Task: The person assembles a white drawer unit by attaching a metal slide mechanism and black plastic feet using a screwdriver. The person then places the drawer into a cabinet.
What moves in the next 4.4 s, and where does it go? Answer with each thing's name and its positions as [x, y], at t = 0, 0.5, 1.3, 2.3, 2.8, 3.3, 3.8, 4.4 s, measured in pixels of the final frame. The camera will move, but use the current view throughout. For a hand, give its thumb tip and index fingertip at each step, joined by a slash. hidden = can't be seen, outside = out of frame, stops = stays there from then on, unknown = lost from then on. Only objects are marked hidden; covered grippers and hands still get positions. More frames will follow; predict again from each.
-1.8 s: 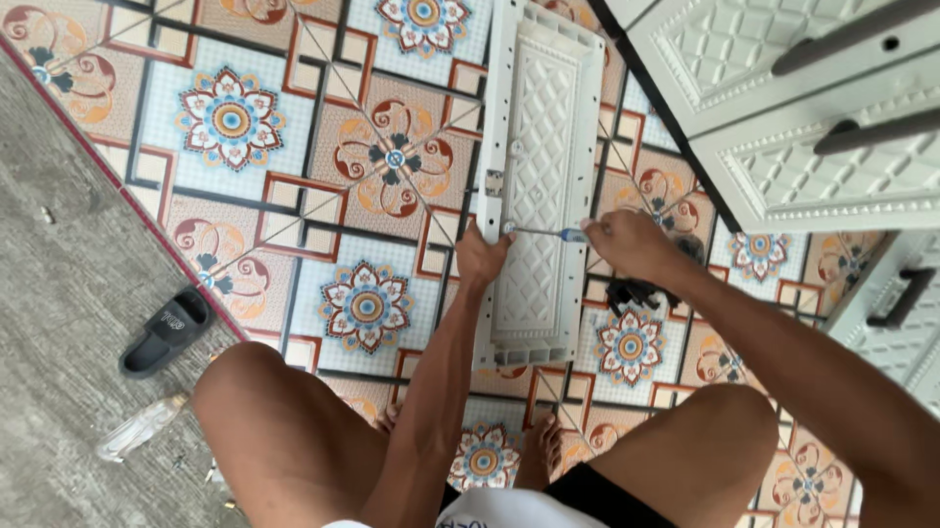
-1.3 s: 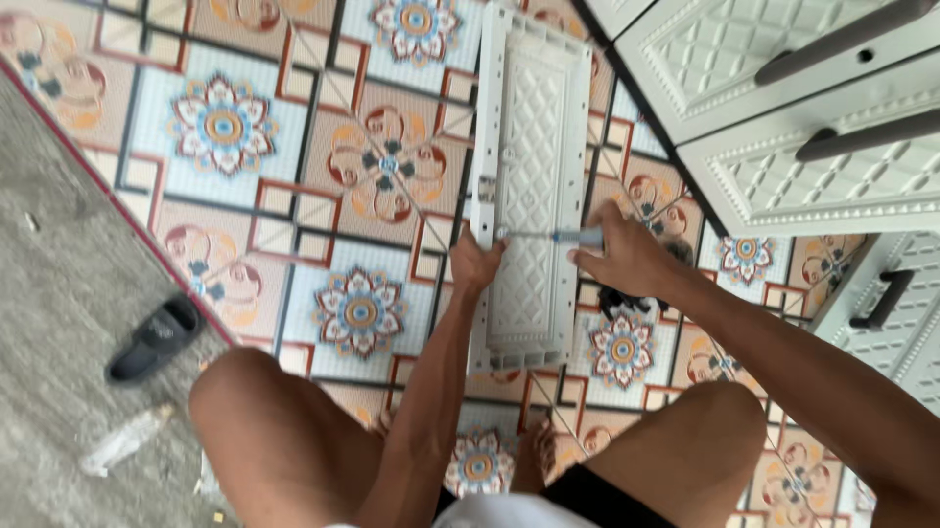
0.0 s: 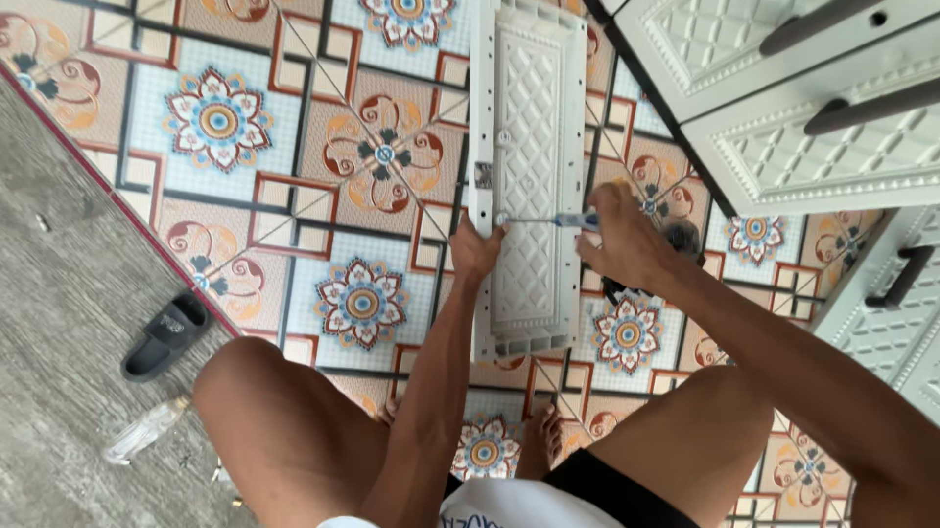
blue-handled screwdriver: [564, 220] [555, 227] [560, 226] [553, 229] [562, 227] [554, 231] [553, 231] [550, 240]
right hand: [573, 215]/[593, 208] [570, 240]/[579, 225] [578, 235]/[587, 237] [566, 244]/[575, 233] [575, 232]/[577, 213] [577, 253]/[574, 233] [574, 246]/[576, 232] [559, 240]/[571, 241]

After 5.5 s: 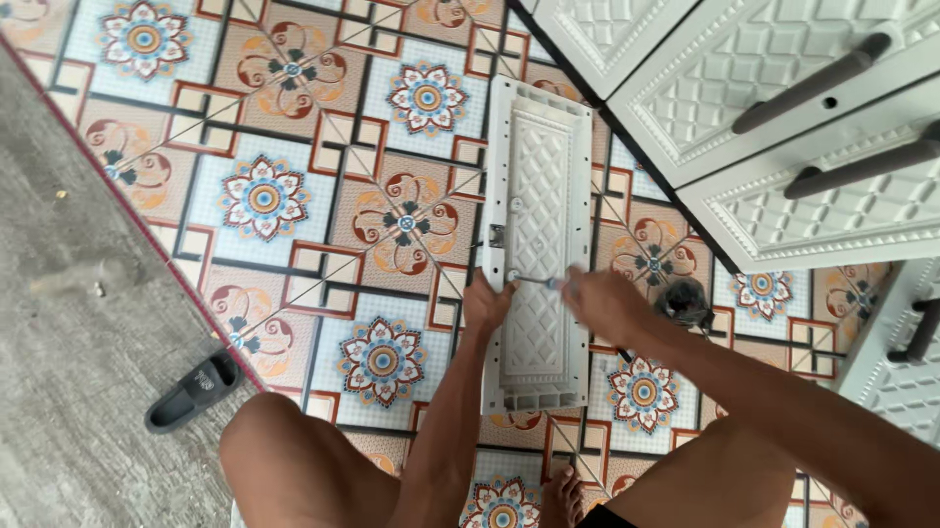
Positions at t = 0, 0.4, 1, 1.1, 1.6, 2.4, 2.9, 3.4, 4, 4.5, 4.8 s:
white embossed door panel with dark handle: [538, 245] [536, 247] [534, 237] [536, 235] [537, 232] [532, 229] [532, 238] [530, 236] [538, 276] [606, 307] [592, 326]
blue-handled screwdriver: [555, 283] [558, 285] [558, 280] [560, 277] [558, 273] [546, 274] [546, 285] [553, 290] [561, 299] [650, 347] [664, 369]
left hand: [515, 283]/[491, 277] [516, 284]/[491, 277] [513, 282]/[484, 274] [514, 280]/[485, 272] [515, 281]/[488, 274] [508, 278]/[481, 269] [513, 281]/[487, 275] [510, 281]/[481, 264] [530, 292]/[515, 272] [554, 332]/[565, 324] [573, 320]/[567, 304]
right hand: [563, 289]/[575, 286] [580, 294]/[579, 278] [568, 287]/[576, 285] [568, 282]/[579, 284] [562, 273]/[575, 285] [561, 280]/[571, 272] [558, 299]/[560, 281] [564, 286]/[564, 293] [551, 320]/[562, 319] [614, 377]/[639, 359] [620, 399]/[643, 391]

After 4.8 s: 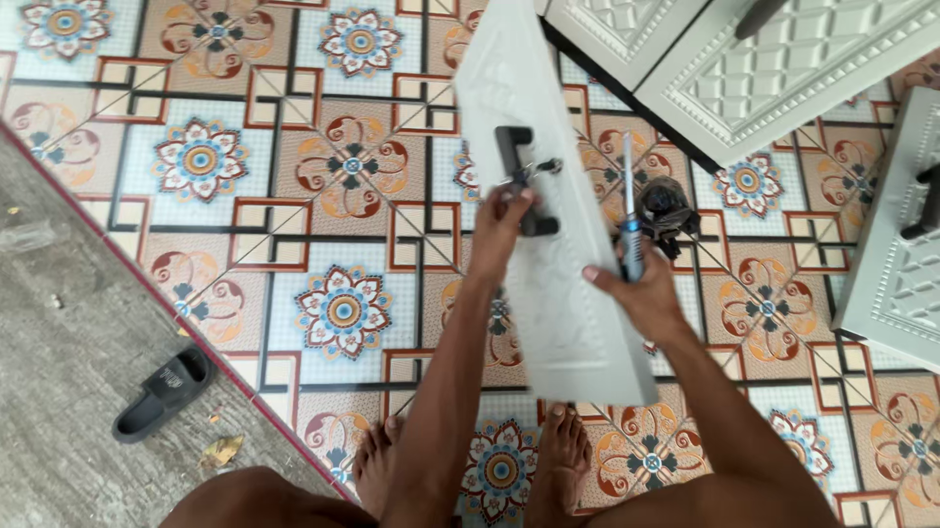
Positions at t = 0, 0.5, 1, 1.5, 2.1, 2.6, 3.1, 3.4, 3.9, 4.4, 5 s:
white embossed door panel with dark handle: [546, 198] [478, 185] [454, 164] [458, 205] [505, 180] [594, 116] [652, 207] [718, 226] [699, 136] [674, 259] [612, 291]
blue-handled screwdriver: [630, 217] [588, 247] [606, 246] [570, 267] [562, 246] stops
left hand: [525, 194]/[520, 187] [541, 185]/[532, 183] [530, 195]/[506, 146] [518, 218]/[497, 186] [557, 217]/[539, 187] outside unknown
right hand: [590, 271]/[616, 259] [572, 272]/[573, 285] [593, 264]/[582, 271] [568, 286]/[571, 280] [599, 181]/[582, 182] [705, 178]/[669, 170] unknown

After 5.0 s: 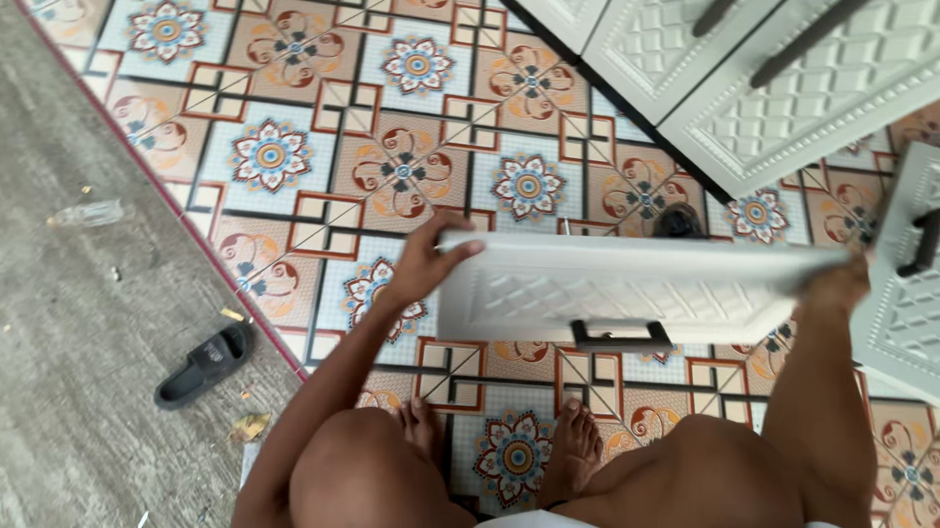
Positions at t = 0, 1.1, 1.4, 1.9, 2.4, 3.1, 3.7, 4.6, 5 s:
white embossed door panel with dark handle: [632, 290] [470, 146] [504, 118] [542, 99] [541, 109] [522, 117] stops
black plastic corner foot: hidden hidden hidden [703, 252] [636, 212] [542, 214] [541, 225] [532, 222] [530, 220]
left hand: [482, 252]/[476, 232] [465, 214]/[463, 216] [507, 183]/[507, 192] [526, 147]/[538, 150] [518, 157]/[525, 151] [499, 171]/[516, 172] [492, 176]/[509, 176] [500, 176]/[521, 178] [507, 180]/[523, 186]
right hand: [869, 245]/[852, 255] [611, 272]/[611, 271] [703, 263]/[703, 258] [703, 250]/[711, 238] [637, 229]/[646, 201] [543, 239]/[549, 206] [542, 251]/[551, 214] [535, 242]/[534, 212] [538, 238]/[535, 206]

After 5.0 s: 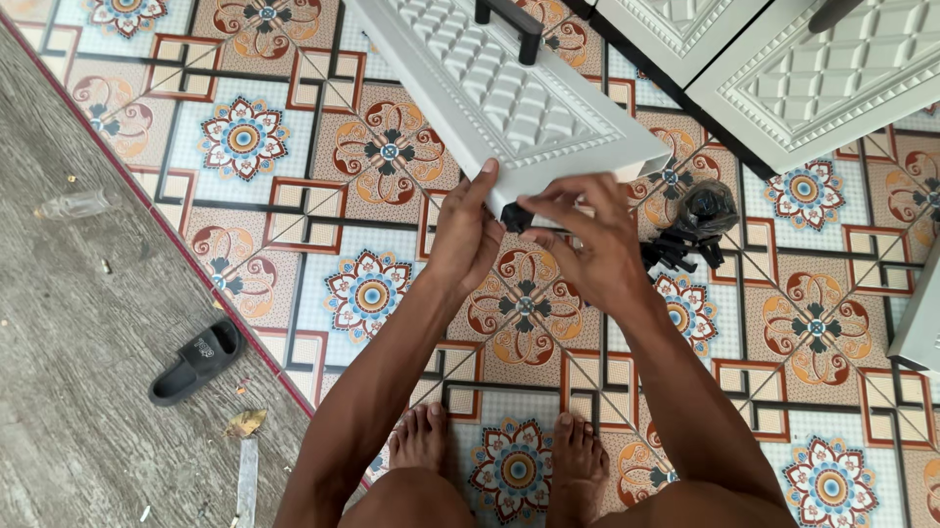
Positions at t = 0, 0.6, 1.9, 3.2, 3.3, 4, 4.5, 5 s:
white embossed door panel with dark handle: [502, 91] [505, 98] [510, 95] [480, 105] [486, 104] [495, 111] [489, 133] [507, 137]
black plastic corner foot: [515, 217] [520, 213] [541, 203] [440, 141] [447, 141] [456, 249] [465, 259] [474, 268]
left hand: [489, 166]/[512, 172] [520, 227]/[513, 177] [529, 208]/[529, 185] [448, 167]/[454, 155] [459, 167]/[463, 164] [448, 258]/[464, 239] [451, 247]/[447, 265] [559, 241]/[558, 219]
right hand: [526, 239]/[520, 200] [527, 232]/[522, 180] [547, 209]/[543, 154] [565, 211]/[550, 200] [574, 207]/[559, 194] [606, 205]/[598, 200] [587, 239]/[578, 230] [707, 253]/[705, 245]

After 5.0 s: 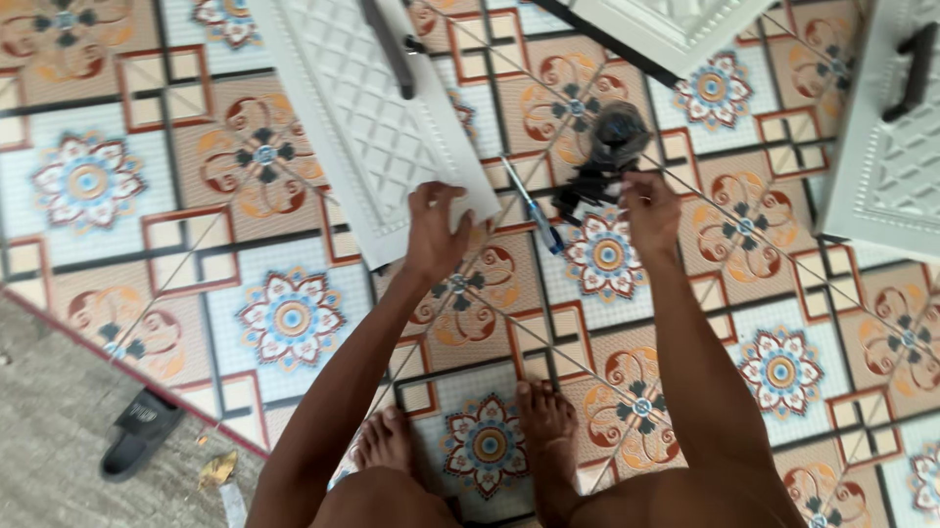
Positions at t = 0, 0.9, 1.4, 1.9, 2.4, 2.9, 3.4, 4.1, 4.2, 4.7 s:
white embossed door panel with dark handle: [374, 117] [361, 102] [255, 94] [240, 101] [235, 100] [231, 102] [216, 107] [216, 120] [224, 122] [236, 125]
black plastic corner foot: [382, 270] [265, 249] [165, 230] [123, 244] [109, 246] [104, 246] [92, 256] [97, 269] [107, 272] [130, 280]
black plastic corner foot: hidden [494, 194] [425, 190] [426, 207] [472, 178] [424, 198] [398, 195] [402, 196] [405, 200] [410, 210]
left hand: [465, 217]/[458, 192] [355, 242]/[326, 229] [309, 194]/[298, 174] [318, 188]/[308, 176] [332, 195]/[316, 180] [329, 195]/[330, 176] [359, 211]/[318, 166] [390, 226]/[321, 177] [395, 229]/[324, 179] [401, 231]/[348, 194]
right hand: [621, 187]/[618, 179] [497, 199]/[504, 196] [427, 207]/[430, 176] [434, 228]/[446, 181] [470, 205]/[489, 164] [438, 225]/[443, 177] [424, 214]/[416, 187] [407, 234]/[419, 186] [405, 223]/[424, 180] [413, 234]/[423, 176]

